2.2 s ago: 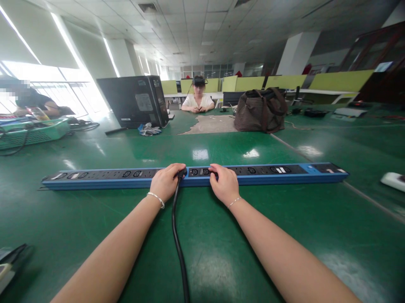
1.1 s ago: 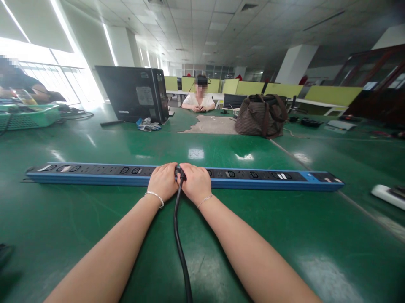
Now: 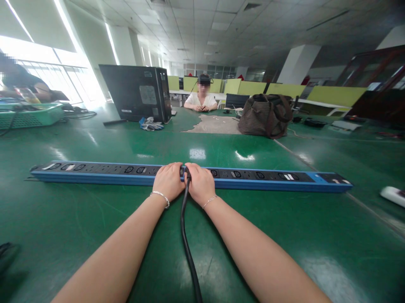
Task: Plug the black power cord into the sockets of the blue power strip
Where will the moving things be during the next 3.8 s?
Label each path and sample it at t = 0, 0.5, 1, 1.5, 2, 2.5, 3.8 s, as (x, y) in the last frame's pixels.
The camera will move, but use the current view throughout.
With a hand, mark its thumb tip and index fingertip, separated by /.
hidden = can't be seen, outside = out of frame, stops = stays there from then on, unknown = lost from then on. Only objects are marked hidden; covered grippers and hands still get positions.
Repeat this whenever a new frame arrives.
black power cord: (183, 221) (202, 212) (235, 220) (229, 223) (228, 221) (228, 221) (228, 229)
left hand: (184, 173)/(183, 166) (191, 181)/(181, 165) (192, 182)/(181, 165) (193, 182)/(182, 165) (192, 182)/(183, 166) (191, 182)/(183, 164) (187, 193)/(180, 175)
right hand: (185, 173)/(183, 166) (204, 155)/(201, 145) (227, 169)/(226, 162) (224, 173)/(221, 167) (224, 175)/(222, 167) (224, 175)/(222, 168) (223, 183)/(221, 177)

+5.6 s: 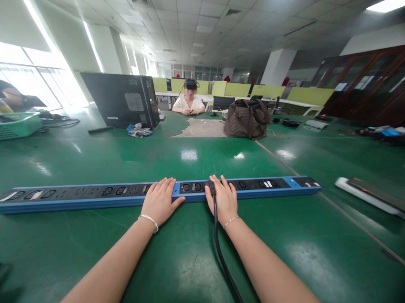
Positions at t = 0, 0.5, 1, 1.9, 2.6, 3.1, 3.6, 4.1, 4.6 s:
black power cord: (216, 231) (233, 222) (275, 227) (272, 227) (270, 230) (301, 228) (304, 229) (306, 228) (306, 226)
right hand: (208, 187)/(209, 177) (222, 176)/(221, 167) (257, 179)/(254, 175) (253, 184)/(251, 178) (254, 184)/(253, 178) (286, 178)/(278, 172) (287, 179)/(282, 176) (288, 180)/(284, 176) (285, 182)/(280, 177)

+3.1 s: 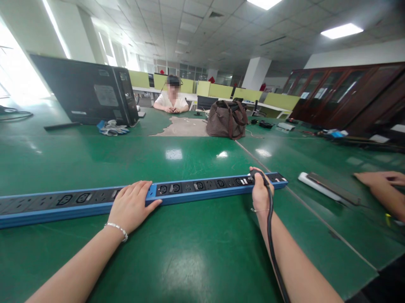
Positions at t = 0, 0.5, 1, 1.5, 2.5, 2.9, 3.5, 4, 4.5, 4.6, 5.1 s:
black power cord: (270, 221) (273, 220) (275, 219) (275, 217) (293, 216) (288, 219) (287, 222) (285, 224) (284, 223) (285, 223) (289, 221)
right hand: (258, 175)/(251, 170) (259, 176)/(256, 173) (261, 176)/(258, 173) (258, 179)/(255, 174) (279, 173)/(273, 170) (269, 175)/(266, 173) (267, 177)/(265, 174) (266, 178)/(267, 173) (266, 177)/(265, 175) (266, 177)/(265, 175) (272, 173)/(270, 172)

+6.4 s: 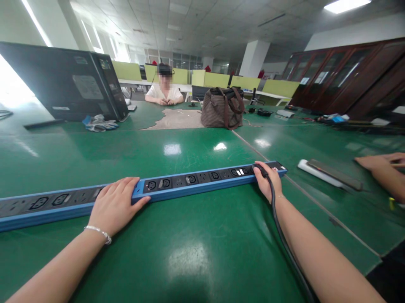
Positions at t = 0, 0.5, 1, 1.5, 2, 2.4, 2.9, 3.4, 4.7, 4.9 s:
black power cord: (275, 213) (274, 212) (290, 210) (254, 215) (249, 215) (244, 216) (242, 218) (255, 215) (273, 214) (272, 212)
right hand: (255, 168)/(254, 164) (255, 168)/(252, 164) (276, 162)/(270, 156) (231, 168)/(230, 161) (227, 170)/(224, 165) (226, 172)/(223, 165) (225, 173)/(225, 165) (238, 166)/(236, 160) (254, 168)/(254, 164) (255, 169)/(254, 165)

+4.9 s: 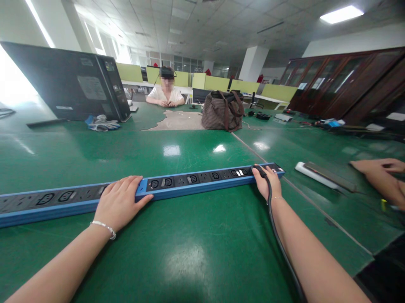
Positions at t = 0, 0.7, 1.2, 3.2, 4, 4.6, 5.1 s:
black power cord: (270, 213) (271, 216) (291, 213) (279, 216) (290, 213) (277, 213) (276, 213)
right hand: (254, 170)/(253, 166) (255, 169)/(253, 166) (281, 165)/(279, 162) (263, 168)/(262, 165) (278, 164)/(276, 161) (260, 166)/(260, 162) (258, 166)/(257, 163)

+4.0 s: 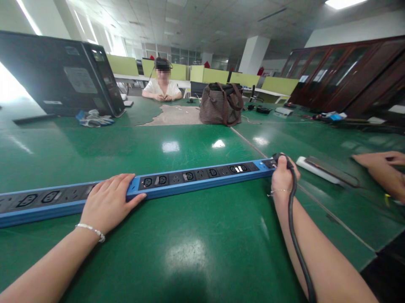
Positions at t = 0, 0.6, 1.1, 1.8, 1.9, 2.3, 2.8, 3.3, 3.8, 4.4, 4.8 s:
black power cord: (290, 209) (277, 209) (276, 209) (277, 210) (277, 209) (278, 210) (276, 210) (271, 210) (272, 210) (279, 207) (249, 212)
right hand: (279, 159)/(277, 156) (260, 161)/(259, 156) (258, 161)/(257, 157) (259, 162)/(257, 158) (258, 162)/(256, 158) (258, 162)/(256, 159) (256, 163)/(254, 159) (254, 166)/(253, 159) (253, 165)/(251, 162) (261, 159)/(256, 156) (226, 166)/(226, 157)

